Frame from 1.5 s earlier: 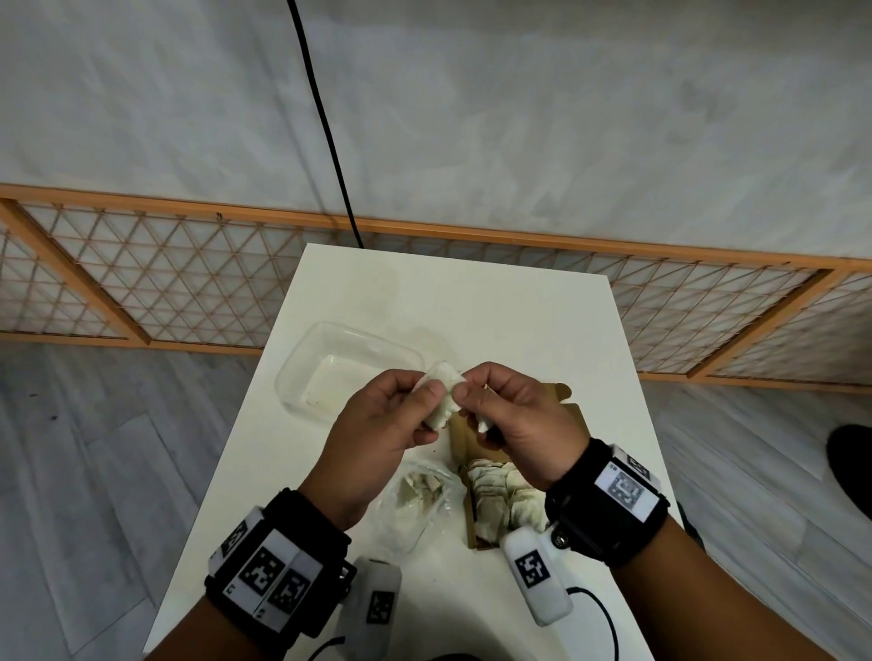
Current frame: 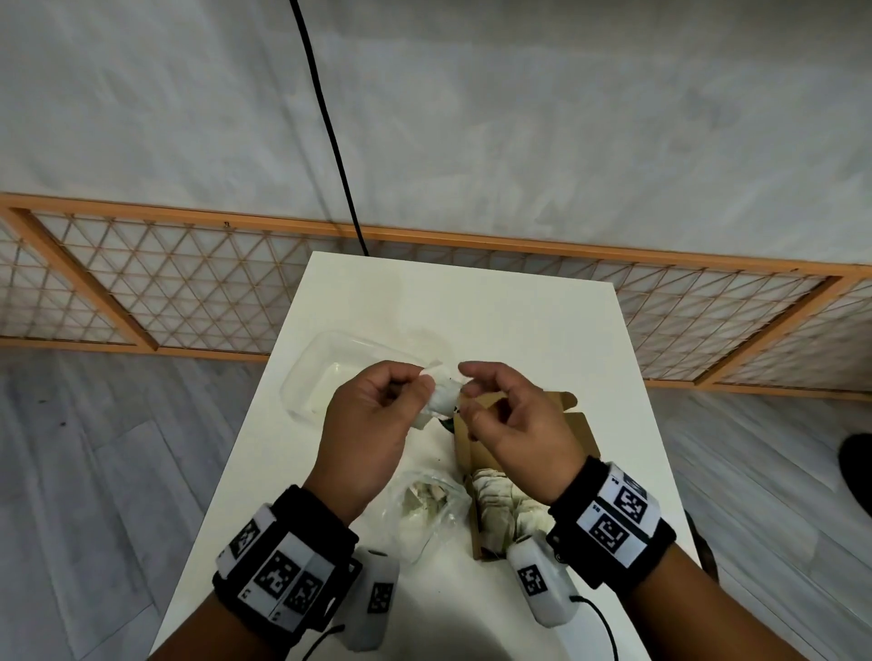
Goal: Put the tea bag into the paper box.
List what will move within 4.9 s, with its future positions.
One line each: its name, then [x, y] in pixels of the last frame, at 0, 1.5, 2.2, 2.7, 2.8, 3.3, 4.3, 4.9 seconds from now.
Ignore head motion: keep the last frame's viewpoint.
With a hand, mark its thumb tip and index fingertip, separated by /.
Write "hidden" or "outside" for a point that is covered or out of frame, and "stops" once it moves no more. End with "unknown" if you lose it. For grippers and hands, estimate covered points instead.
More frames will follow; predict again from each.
clear plastic bag: [425, 510] [425, 510] [425, 510] [425, 510] [425, 510] [453, 458] [428, 494] [430, 510]
white tea bag: [443, 391] [458, 404] [562, 525] [532, 524] hidden hidden hidden hidden
white tea bag: hidden hidden hidden hidden hidden hidden [500, 414] [453, 418]
left hand: [426, 378]/[431, 381] [442, 384]/[448, 388] [435, 483]/[438, 489] [392, 541]/[399, 528] [385, 532]/[404, 520] [420, 495]/[458, 457] [404, 501]/[413, 474] [444, 413]/[443, 423]
right hand: [466, 404]/[464, 368] [466, 393]/[474, 388] [569, 519]/[578, 524] [544, 499]/[550, 488] [505, 489]/[505, 486] [456, 478]/[451, 479] [476, 422]/[488, 462] [450, 443]/[481, 468]

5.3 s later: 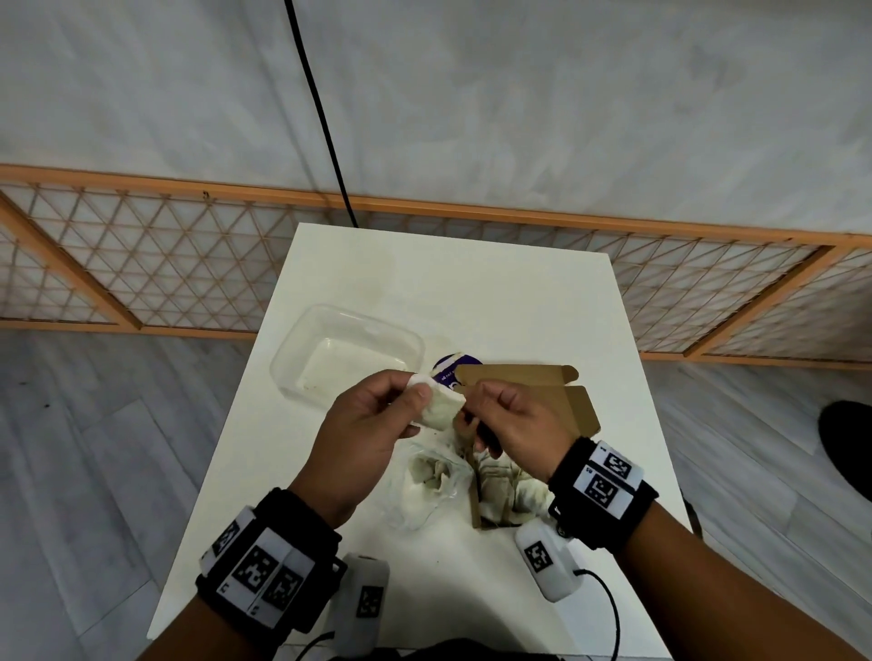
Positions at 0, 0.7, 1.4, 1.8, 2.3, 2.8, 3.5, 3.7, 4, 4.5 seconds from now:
clear plastic bag: [428, 484] [397, 454] [443, 484] stops
white tea bag: [439, 403] [382, 450] hidden hidden [482, 407] [461, 420] [485, 407] [486, 405] [490, 415] [487, 444]
left hand: [421, 387]/[435, 391] [388, 426]/[384, 406] [406, 434]/[402, 437] [486, 439]/[481, 437] [468, 413]/[461, 412] [452, 411]/[448, 412] [479, 406]/[474, 408] [478, 405]/[471, 404] [483, 429]/[480, 429] [490, 429]/[491, 390]
right hand: [465, 392]/[463, 422] [439, 482]/[426, 445] [459, 417]/[459, 425] [492, 386]/[487, 393] [535, 355]/[501, 365] [518, 364]/[518, 374] [511, 384]/[510, 381] [513, 377]/[511, 380] [503, 380]/[501, 384] [502, 373]/[496, 378]

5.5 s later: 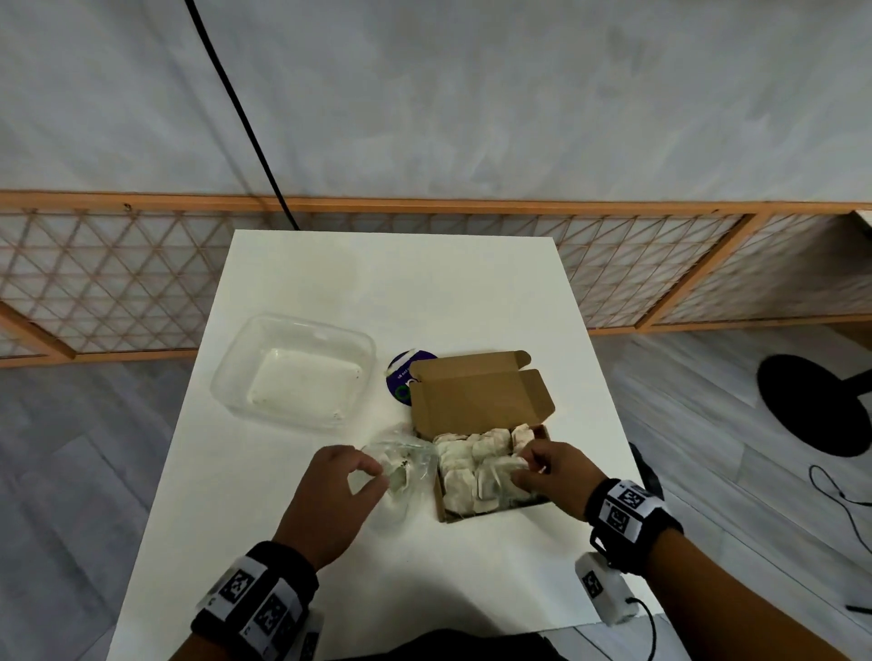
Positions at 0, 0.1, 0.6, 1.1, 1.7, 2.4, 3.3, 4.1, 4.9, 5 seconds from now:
bunch of white tea bags: hidden hidden hidden hidden hidden [424, 421] [439, 389] [494, 335] [432, 375] [432, 375]
left hand: [386, 479]/[383, 474] [386, 489]/[385, 485] [375, 498]/[384, 487] [378, 481]/[399, 464] [396, 471]/[419, 454] [374, 427]/[389, 413] [424, 406]/[415, 341] [387, 348]/[393, 352] [397, 360]/[419, 353] [410, 354]/[419, 353]
right hand: [516, 477]/[538, 474] [527, 484]/[547, 481] [524, 481]/[533, 466] [411, 485]/[399, 473] [412, 479]/[409, 472] [429, 426]/[408, 423] [435, 388]/[448, 384] [448, 352]/[451, 350] [435, 373]/[426, 343] [431, 377]/[421, 346]

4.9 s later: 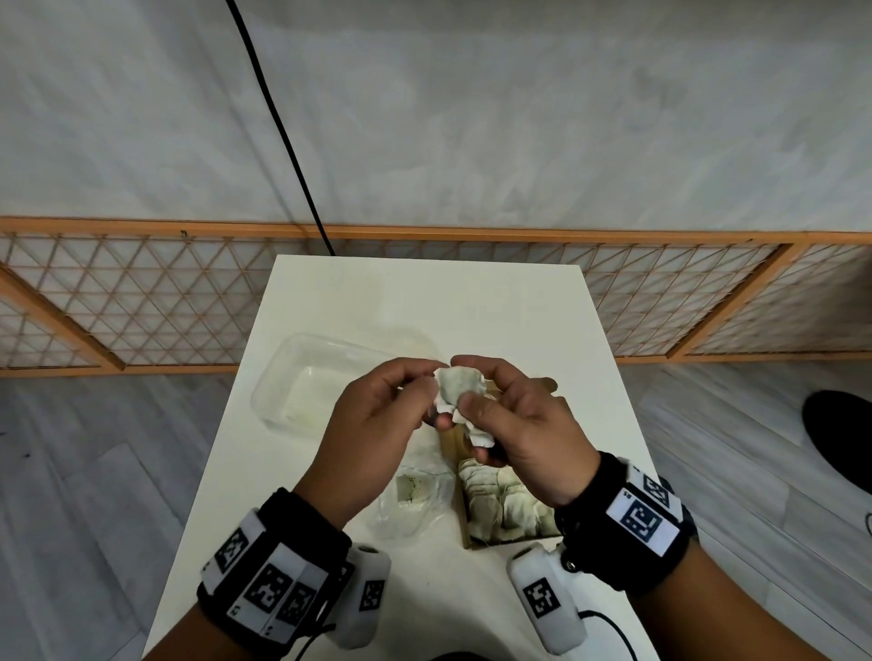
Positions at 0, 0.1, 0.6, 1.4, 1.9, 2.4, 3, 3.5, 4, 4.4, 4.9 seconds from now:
bunch of white tea bags: [461, 397] [460, 397] [441, 389] [448, 384] [438, 404] [444, 395] [441, 372] [461, 385] [557, 477] [545, 503] hidden
left hand: [428, 381]/[449, 376] [440, 376]/[449, 376] [424, 362]/[432, 376] [433, 390]/[435, 393] [421, 385]/[423, 395] [419, 389]/[420, 393] [421, 348]/[421, 358] [449, 378]/[449, 362] [428, 456]/[427, 444] [397, 495]/[399, 486] [377, 511]/[400, 467]
right hand: [463, 395]/[455, 366] [459, 399]/[451, 369] [461, 387]/[462, 392] [470, 365]/[477, 379] [472, 378]/[463, 371] [455, 389]/[461, 388] [437, 365]/[452, 373] [458, 379]/[458, 375] [560, 487]/[576, 485] [542, 521]/[553, 511] [460, 482]/[454, 480]

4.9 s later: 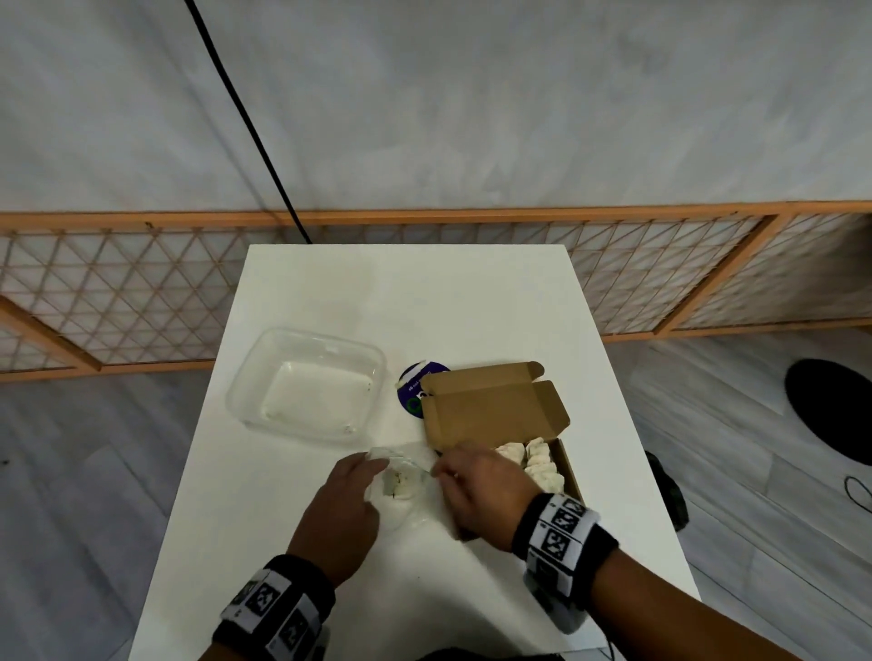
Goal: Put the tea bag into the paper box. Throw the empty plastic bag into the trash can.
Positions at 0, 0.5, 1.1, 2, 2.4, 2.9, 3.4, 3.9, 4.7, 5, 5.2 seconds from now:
clear plastic bag: [399, 484] [423, 427] [396, 476] [389, 494] [389, 494] [389, 494] [389, 494] [389, 494] [405, 407] [389, 350] [409, 304]
white tea bag: [399, 482] [410, 467] [425, 446] [460, 407] [506, 448] [478, 488] [497, 507] [533, 498] hidden hidden hidden
left hand: [361, 510]/[384, 463] [420, 480]/[436, 421] [368, 489]/[384, 432] [364, 506]/[359, 473] [362, 510]/[360, 476] [483, 508]/[481, 460] [488, 501]/[498, 489] [354, 489]/[320, 476] [357, 401]/[369, 368] [360, 320]/[351, 260] [384, 303]/[359, 220]
right hand: [445, 477]/[439, 475] [468, 486]/[447, 509] [408, 451]/[417, 442] [472, 387]/[454, 382] [514, 444]/[508, 441] [489, 479]/[478, 475] [500, 528]/[507, 522] [537, 504]/[556, 509] [465, 425]/[475, 364] [447, 431]/[471, 280] [455, 354]/[482, 252]

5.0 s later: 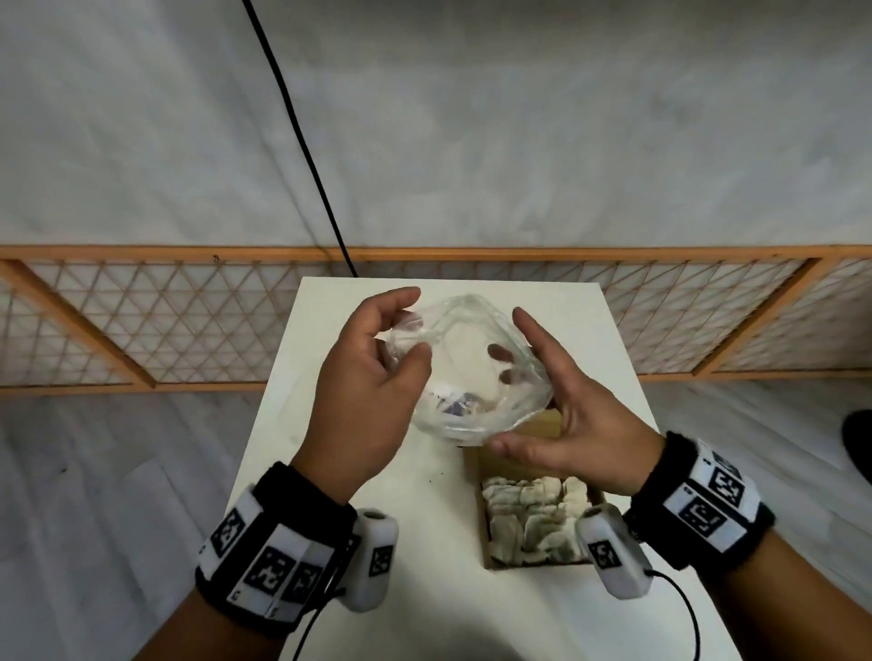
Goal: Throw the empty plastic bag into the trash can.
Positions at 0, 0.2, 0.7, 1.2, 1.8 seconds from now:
clear plastic bag: [466, 368] [493, 331] [489, 294] [515, 313] [719, 328]
left hand: [421, 346]/[417, 295] [449, 332]/[432, 263] [482, 331]/[475, 269] [447, 271]/[503, 271] [479, 423]/[494, 421]
right hand: [496, 450]/[519, 315] [504, 380]/[530, 290] [500, 305]/[478, 244] [440, 322]/[455, 256] [629, 244]/[605, 277]

